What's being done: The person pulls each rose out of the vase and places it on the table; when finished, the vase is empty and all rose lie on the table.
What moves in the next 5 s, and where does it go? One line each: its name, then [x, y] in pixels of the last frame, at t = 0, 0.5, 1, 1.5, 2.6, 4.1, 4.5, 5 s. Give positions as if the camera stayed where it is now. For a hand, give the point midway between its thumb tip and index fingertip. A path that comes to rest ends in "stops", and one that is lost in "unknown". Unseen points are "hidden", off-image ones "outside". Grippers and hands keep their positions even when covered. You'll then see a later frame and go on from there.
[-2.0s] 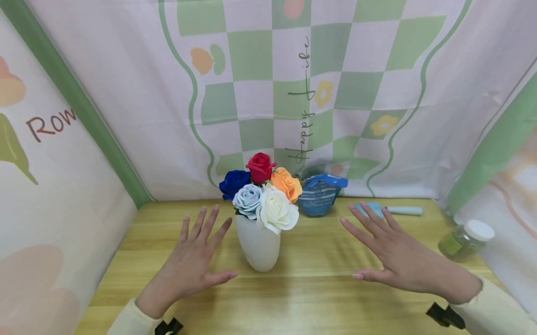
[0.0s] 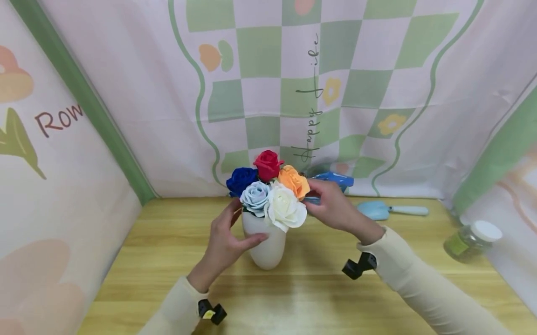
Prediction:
orange rose: [294, 181] [292, 180] [287, 174] [281, 170] [320, 137] [477, 86] [448, 95] [372, 131]
left hand: [269, 215] [274, 214] [262, 207] [257, 206] stops
right hand: [307, 196] [300, 191] [298, 186] [294, 184] [318, 148] [452, 100] [432, 108] [371, 144]

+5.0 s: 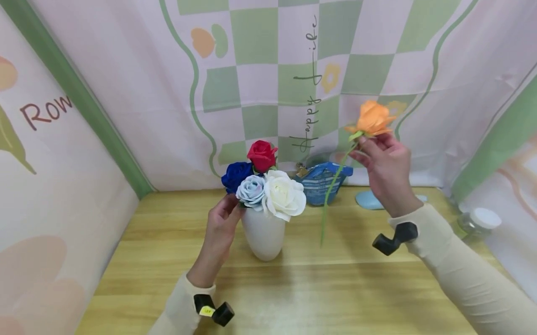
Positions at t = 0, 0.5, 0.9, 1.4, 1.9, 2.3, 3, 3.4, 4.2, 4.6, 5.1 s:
orange rose: [373, 119] [317, 181] [308, 207] [297, 225] stops
right hand: [372, 133] [326, 194] [315, 220] [307, 238] [305, 242] [305, 239] [325, 234] [343, 211] [298, 202] [290, 197] [291, 190]

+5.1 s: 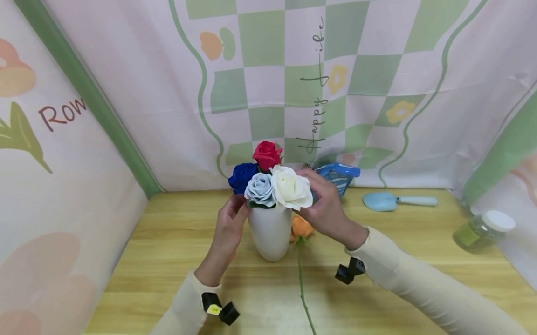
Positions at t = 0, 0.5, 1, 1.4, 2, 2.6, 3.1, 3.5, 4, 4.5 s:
white rose: [291, 187] [294, 181] [295, 174] [296, 168] [299, 164] [303, 156] [314, 150] [338, 144] [365, 140] [387, 128]
right hand: [298, 190] [302, 184] [303, 181] [304, 175] [306, 172] [313, 165] [318, 157] [337, 151] [359, 147] [379, 134]

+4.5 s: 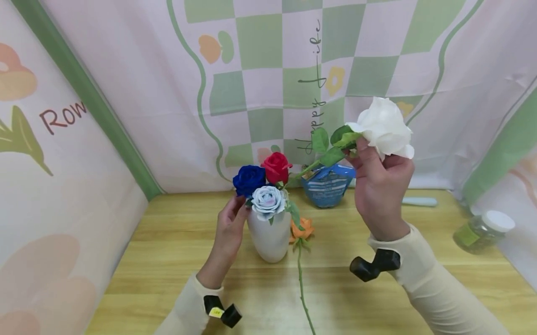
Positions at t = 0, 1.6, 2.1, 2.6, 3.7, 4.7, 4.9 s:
white rose: [383, 128] hidden hidden [395, 144] [330, 210] [323, 222] [322, 222]

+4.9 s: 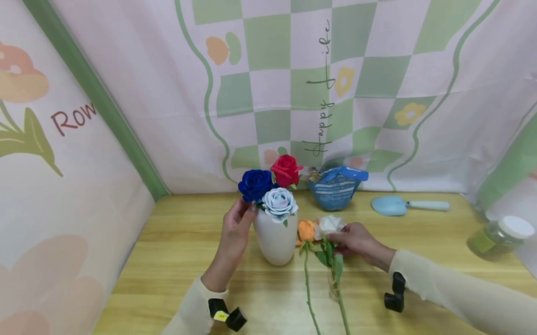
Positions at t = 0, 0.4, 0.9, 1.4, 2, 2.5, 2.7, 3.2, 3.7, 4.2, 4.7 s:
red rose: [286, 170] [286, 170] [286, 170] [286, 170] [286, 170] [286, 170] [283, 168] [284, 168] [285, 164] [294, 157] [311, 148]
right hand: [342, 238] [343, 243] [349, 242] [363, 244] [337, 196] [309, 178] [302, 178] [297, 176] [295, 172] [302, 167] [315, 156]

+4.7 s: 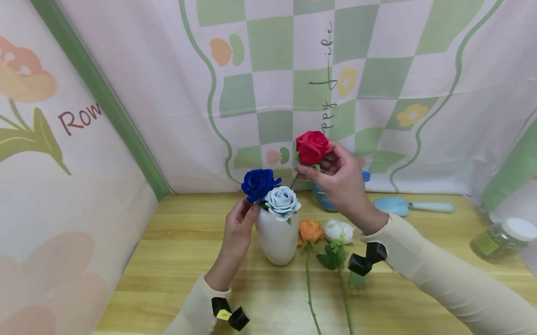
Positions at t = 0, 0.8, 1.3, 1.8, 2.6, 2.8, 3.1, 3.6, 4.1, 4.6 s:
red rose: [313, 148] [334, 134] [358, 126] [369, 128] [397, 122] [410, 126] [412, 136] [401, 157] [417, 159] [434, 153]
right hand: [316, 156] [336, 140] [354, 133] [364, 135] [390, 128] [402, 130] [406, 140] [396, 159] [412, 160] [427, 158]

